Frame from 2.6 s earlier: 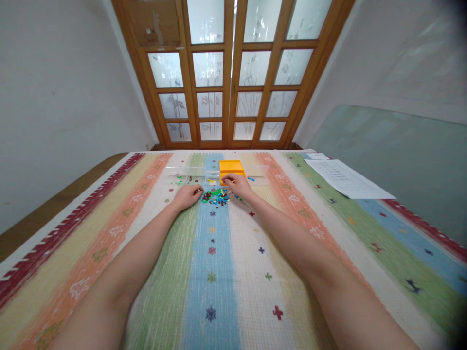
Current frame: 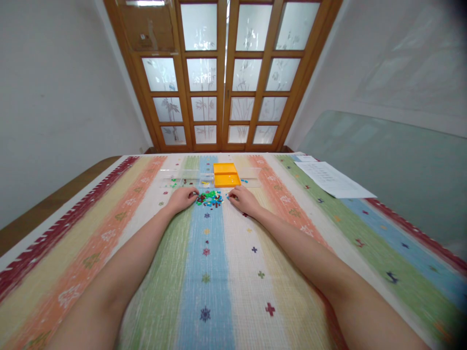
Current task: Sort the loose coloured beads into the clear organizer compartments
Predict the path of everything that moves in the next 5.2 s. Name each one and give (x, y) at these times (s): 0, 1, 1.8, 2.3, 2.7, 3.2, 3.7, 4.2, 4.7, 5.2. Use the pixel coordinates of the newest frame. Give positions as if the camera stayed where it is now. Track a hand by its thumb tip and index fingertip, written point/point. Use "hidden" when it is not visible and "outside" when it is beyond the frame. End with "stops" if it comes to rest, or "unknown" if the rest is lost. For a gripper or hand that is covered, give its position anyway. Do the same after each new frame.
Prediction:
small blue bead: (228, 196) (235, 189) (250, 178) hidden hidden hidden hidden hidden hidden hidden
green bead: hidden hidden (197, 195) (194, 188) (179, 179) hidden hidden hidden hidden hidden
left hand: (197, 197)/(199, 196) (195, 196)/(198, 196) (196, 197)/(197, 198) (195, 191)/(194, 192) (181, 181)/(180, 180) (180, 181)/(180, 177) (199, 199)/(201, 200) (197, 198)/(199, 198) (195, 196)/(196, 196) (194, 194)/(195, 195)
right hand: (231, 198)/(230, 198) (238, 192)/(236, 192) (255, 181)/(250, 177) (245, 186)/(239, 184) (241, 190)/(236, 189) stops

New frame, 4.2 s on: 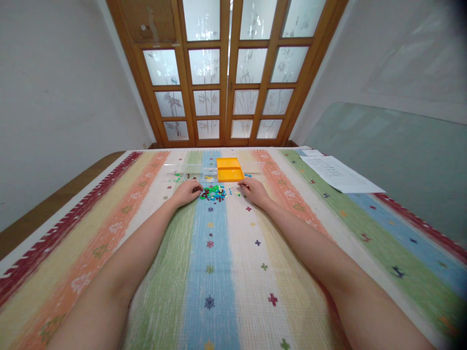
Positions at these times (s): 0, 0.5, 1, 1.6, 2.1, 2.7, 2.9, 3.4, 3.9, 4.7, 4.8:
dark red bead: (201, 191) (199, 188) (198, 186) (189, 177) hidden hidden hidden hidden hidden hidden hidden
green bead: hidden hidden hidden hidden hidden hidden hidden (204, 193) (197, 182) (174, 173) hidden
left hand: (200, 192)/(203, 193) (198, 191)/(200, 191) (198, 189)/(199, 190) (191, 178)/(189, 177) (193, 180)/(193, 178) (202, 198)/(202, 197) (202, 195)/(202, 196) (204, 198)/(204, 197) (197, 185)/(197, 182) (175, 176)/(174, 171) (180, 176)/(181, 172)
right hand: (242, 186)/(237, 186) (243, 186)/(237, 186) (242, 186)/(238, 186) (242, 187)/(238, 186) (242, 186)/(238, 187) (242, 187)/(238, 187) (242, 187)/(237, 187) (242, 187)/(237, 187) (241, 187)/(237, 188) (231, 195)/(226, 196) (231, 195)/(226, 196)

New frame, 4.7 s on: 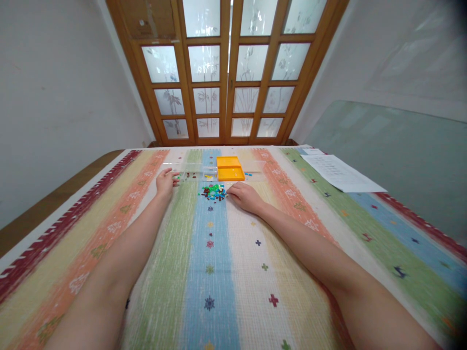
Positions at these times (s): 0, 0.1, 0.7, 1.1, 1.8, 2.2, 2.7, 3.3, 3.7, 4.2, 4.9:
dark red bead: hidden hidden hidden hidden hidden (220, 197) (206, 180) (187, 175) hidden hidden hidden
left hand: (174, 175)/(174, 170) (179, 175)/(181, 170) (217, 200)/(221, 201) (220, 203)/(221, 203) (217, 198)/(221, 198) (218, 199)/(221, 199) (206, 183)/(207, 181) (187, 174)/(185, 172) (187, 174)/(188, 172) (194, 180)/(196, 178) (204, 196)/(204, 195)

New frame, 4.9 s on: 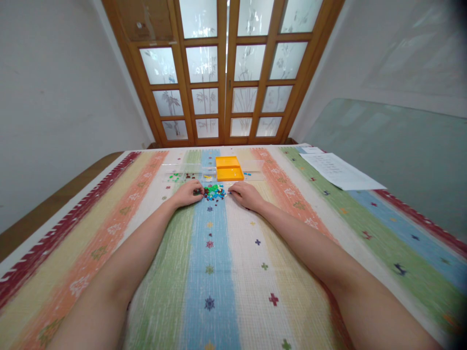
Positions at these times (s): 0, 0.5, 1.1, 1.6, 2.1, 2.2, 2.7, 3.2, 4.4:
dark red bead: (203, 193) (194, 178) (187, 175) hidden hidden hidden hidden hidden hidden
green bead: hidden hidden hidden hidden hidden hidden (199, 191) (183, 175) (184, 174)
left hand: (203, 196)/(204, 196) (195, 180)/(193, 179) (188, 176)/(186, 176) (187, 173)/(188, 170) (198, 194)/(201, 193) (198, 195)/(201, 194) (200, 193)/(199, 193) (186, 175)/(184, 177) (184, 177)/(186, 172)

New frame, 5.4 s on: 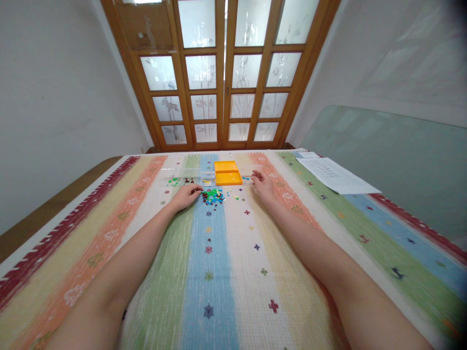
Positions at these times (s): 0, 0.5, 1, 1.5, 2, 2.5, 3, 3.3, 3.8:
small blue bead: hidden hidden (234, 197) (238, 185) (241, 179) hidden hidden hidden hidden
right hand: (253, 176)/(252, 173) (238, 193)/(236, 193) (235, 197)/(235, 197) (240, 187)/(238, 187) (241, 183)/(240, 178) (243, 184)/(239, 182) (241, 196)/(238, 197) (240, 196)/(238, 197) (240, 189)/(239, 189)

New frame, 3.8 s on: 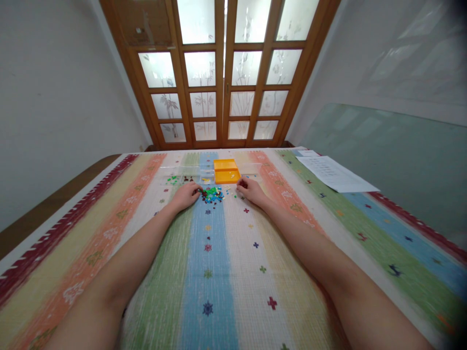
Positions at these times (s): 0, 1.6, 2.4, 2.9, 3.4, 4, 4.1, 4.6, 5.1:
green bead: (199, 191) hidden (169, 178) hidden hidden hidden hidden hidden hidden
dark red bead: hidden hidden hidden hidden (204, 195) (195, 183) (194, 182) (187, 180) hidden

